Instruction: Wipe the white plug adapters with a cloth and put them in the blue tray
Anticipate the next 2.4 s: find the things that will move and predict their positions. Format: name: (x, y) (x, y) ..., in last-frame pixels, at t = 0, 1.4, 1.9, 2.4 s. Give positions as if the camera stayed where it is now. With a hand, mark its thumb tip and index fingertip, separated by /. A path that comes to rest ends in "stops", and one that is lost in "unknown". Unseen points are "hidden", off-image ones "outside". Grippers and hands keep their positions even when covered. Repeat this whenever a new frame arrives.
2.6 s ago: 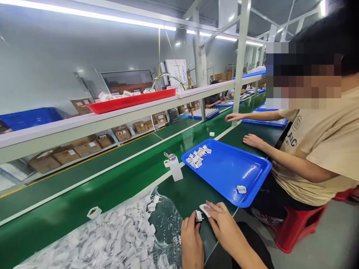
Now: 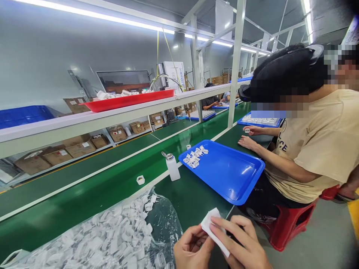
white wiping cloth: (214, 228) hidden (231, 214) (223, 227)

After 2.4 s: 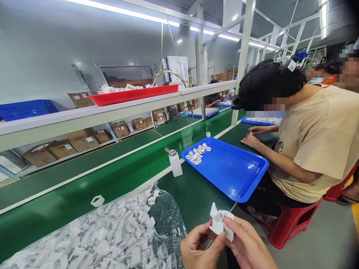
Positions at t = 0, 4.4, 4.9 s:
white plug adapter: (217, 225) hidden (221, 176)

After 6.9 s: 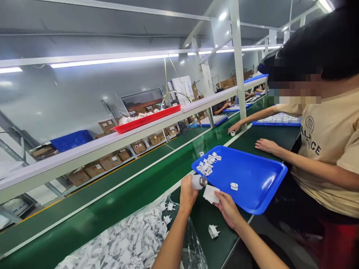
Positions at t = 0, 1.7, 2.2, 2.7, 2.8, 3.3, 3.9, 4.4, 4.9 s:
white wiping cloth: (211, 194) (214, 197) (213, 194) (212, 193) (213, 193) (211, 200) (214, 231) (220, 221) (215, 231)
translucent dispenser bottle with metal cap: (197, 182) (197, 184) (198, 185) (180, 178) (181, 178) (183, 181) stops
left hand: (198, 184)/(195, 179) (191, 187)/(197, 178) (194, 192)/(195, 183) (184, 178)/(178, 176) (184, 177)/(178, 176) (210, 228)/(209, 216) (209, 240)/(217, 238) (210, 243)/(216, 233) (210, 242)/(215, 232)
right hand: (214, 190)/(210, 189) (215, 189)/(211, 186) (216, 189)/(211, 186) (215, 189)/(211, 187) (215, 189)/(211, 187) (211, 196)/(209, 194) (223, 245)/(212, 223) (228, 237)/(216, 221) (227, 242)/(217, 231)

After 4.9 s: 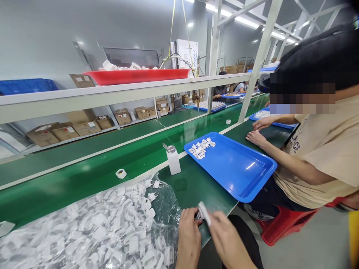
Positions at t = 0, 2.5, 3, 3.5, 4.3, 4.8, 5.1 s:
white wiping cloth: (204, 213) hidden hidden (232, 256) (260, 233) (272, 222) (276, 216)
white plug adapter: (199, 215) hidden (220, 253) (217, 258) (219, 240) (241, 188) (249, 188)
left hand: (194, 221)/(201, 212) (203, 261)/(205, 246) outside outside (223, 256)/(220, 261) (241, 195)/(236, 176) (184, 193)/(181, 186)

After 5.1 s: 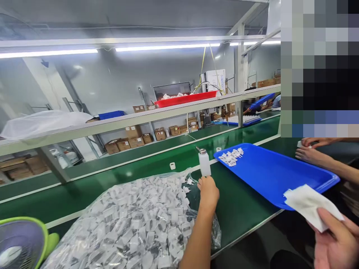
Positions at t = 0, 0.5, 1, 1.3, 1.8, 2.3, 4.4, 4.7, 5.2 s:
white wiping cloth: (311, 205) (282, 210) (283, 216) (252, 209) (232, 204) (251, 213) hidden (279, 207) (246, 206)
white plug adapter: hidden hidden (238, 212) (234, 212) (233, 212) (237, 210) (239, 218) (241, 217) (230, 217)
left hand: (214, 187)/(211, 182) (201, 183)/(196, 179) (237, 213)/(240, 213) (234, 215)/(227, 196) (229, 217)/(238, 214) (231, 216)/(239, 209) (238, 225)/(234, 216) (242, 224)/(236, 214) (231, 219)/(232, 218)
right hand: (307, 208)/(315, 204) (283, 212)/(289, 211) (282, 215)/(278, 214) (255, 211)/(247, 205) (237, 209)/(228, 199) (254, 212)/(247, 209) unknown

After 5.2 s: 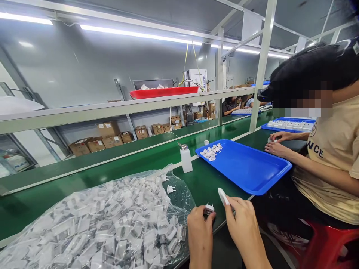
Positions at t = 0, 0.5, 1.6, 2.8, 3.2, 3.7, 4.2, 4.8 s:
white wiping cloth: (223, 197) (211, 207) (226, 209) (227, 211) (205, 209) (225, 204) (230, 214) (234, 207)
white plug adapter: (209, 210) (209, 213) (215, 212) (213, 205) (211, 206) (208, 207) (214, 205) (218, 211)
left hand: (210, 213)/(211, 211) (205, 216)/(212, 213) (218, 216)/(223, 213) (216, 211)/(212, 205) (209, 207)/(215, 217) (203, 206)/(212, 207) (220, 213)/(213, 203) (225, 217)/(219, 209)
right hand: (225, 203)/(218, 198) (214, 206)/(215, 221) (226, 214)/(215, 213) (223, 218)/(213, 217) (212, 222)/(201, 205) (227, 209)/(220, 216) (229, 212)/(223, 217) (236, 212)/(226, 203)

